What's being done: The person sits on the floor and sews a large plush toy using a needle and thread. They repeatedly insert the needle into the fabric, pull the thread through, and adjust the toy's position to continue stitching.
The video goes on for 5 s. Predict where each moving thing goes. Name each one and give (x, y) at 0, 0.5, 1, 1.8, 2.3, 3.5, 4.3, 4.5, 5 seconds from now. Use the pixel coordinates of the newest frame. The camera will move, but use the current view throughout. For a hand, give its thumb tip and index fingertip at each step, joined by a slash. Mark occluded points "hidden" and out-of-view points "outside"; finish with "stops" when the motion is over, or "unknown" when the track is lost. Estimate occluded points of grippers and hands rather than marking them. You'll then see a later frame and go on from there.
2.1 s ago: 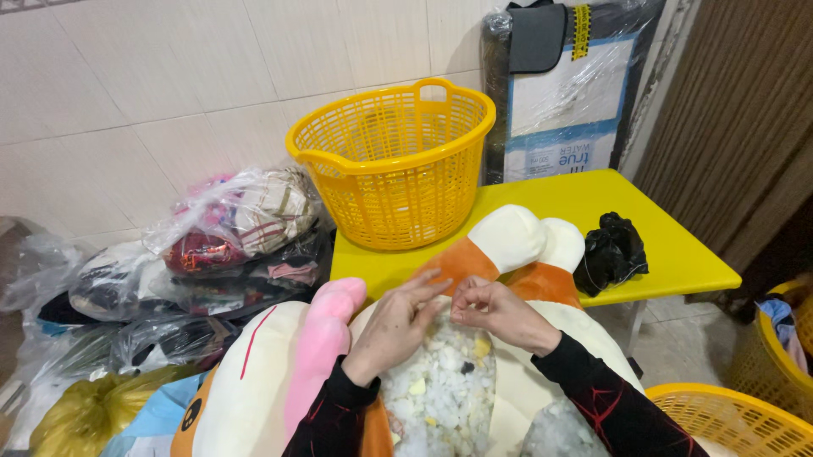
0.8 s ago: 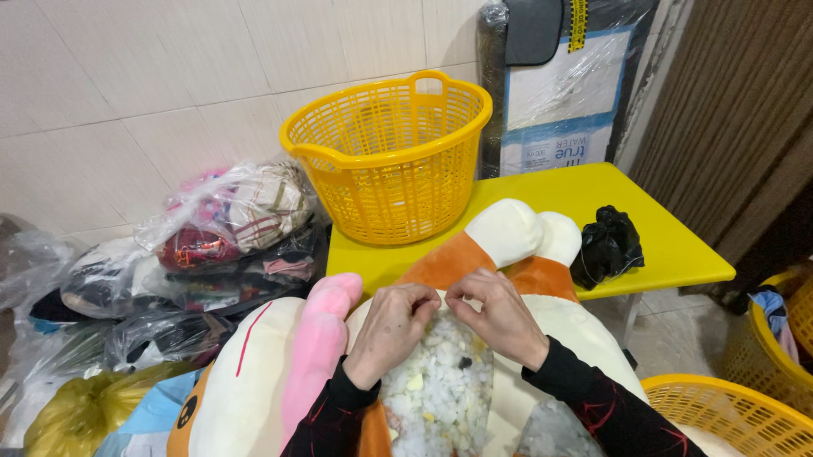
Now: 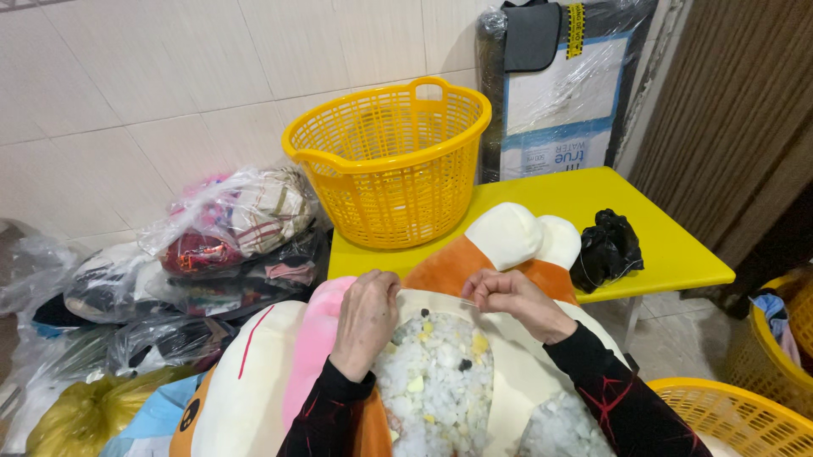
white sewing thread with needle: (432, 294) (461, 299) (462, 307) (458, 301) (445, 286) (477, 307) (452, 301) (449, 300) (478, 311)
left hand: (393, 286)/(393, 289) (445, 317)/(460, 279) (457, 312)/(462, 304) (451, 308)/(450, 304) (405, 282)/(400, 284) (484, 321)/(480, 286) (407, 305)/(415, 295) (414, 292)/(411, 290) (477, 323)/(481, 304)
right hand: (482, 307)/(488, 314) (477, 303)/(479, 312) (472, 303)/(468, 317) (467, 307)/(467, 310) (491, 302)/(490, 304) (483, 310)/(483, 315) (492, 315)/(488, 319) (487, 317)/(484, 320) (484, 320)/(478, 325)

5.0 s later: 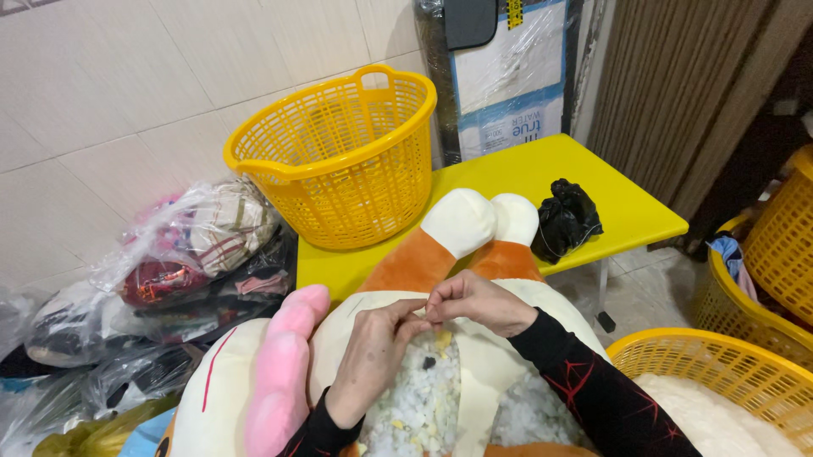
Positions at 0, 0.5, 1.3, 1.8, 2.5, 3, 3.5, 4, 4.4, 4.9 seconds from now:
white sewing thread with needle: (427, 307) (418, 311) (408, 290) (350, 279) (409, 321) (415, 313) (401, 303) (410, 300) stops
left hand: (424, 321)/(427, 301) (409, 310)/(412, 309) (377, 317)/(384, 321) (250, 279)/(259, 278) (202, 364)/(202, 335) (404, 311)/(412, 299) (391, 307)/(393, 308) (403, 310)/(406, 308) (404, 310)/(403, 309) (388, 305)/(389, 308)
right hand: (436, 315)/(431, 320) (425, 314)/(424, 319) (432, 276)/(431, 290) (440, 278)/(442, 290) (415, 318)/(422, 326) (420, 320)/(428, 329) (498, 251)/(500, 244) (420, 297)/(409, 296) (416, 304)/(421, 310) (432, 304)/(432, 307)

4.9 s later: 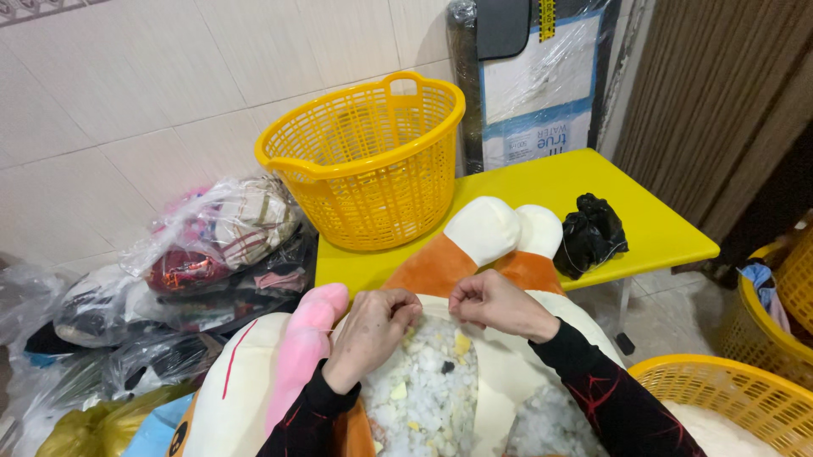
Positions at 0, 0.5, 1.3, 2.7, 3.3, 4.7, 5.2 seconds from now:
white sewing thread with needle: (434, 307) (433, 296) (465, 299) (470, 300) (454, 300) (448, 293) (476, 299)
left hand: (413, 308)/(414, 312) (389, 290)/(389, 291) (466, 317)/(463, 299) (473, 318)/(474, 296) (451, 311)/(440, 305) (402, 285)/(404, 287) (476, 311)/(482, 304)
right hand: (456, 311)/(455, 314) (482, 302)/(483, 304) (477, 306)/(477, 310) (483, 312)/(480, 316) (469, 306)/(465, 305) (501, 301)/(500, 305) (488, 308)/(482, 308)

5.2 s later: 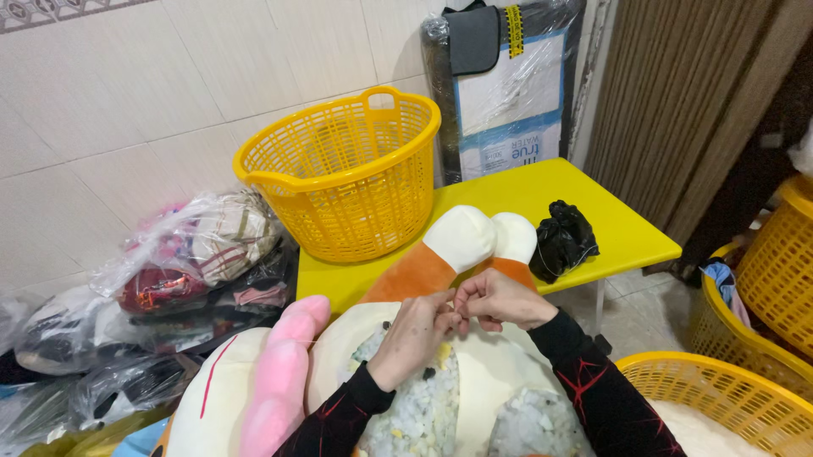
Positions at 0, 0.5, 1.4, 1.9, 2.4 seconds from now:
left hand: (454, 316)/(460, 309) (443, 316)/(442, 321) (427, 324)/(428, 296) (459, 324)/(455, 296) (431, 318)/(436, 316)
right hand: (466, 313)/(461, 314) (463, 319)/(459, 320) (464, 317)/(461, 320) (459, 321)/(455, 321) (495, 327)/(489, 321)

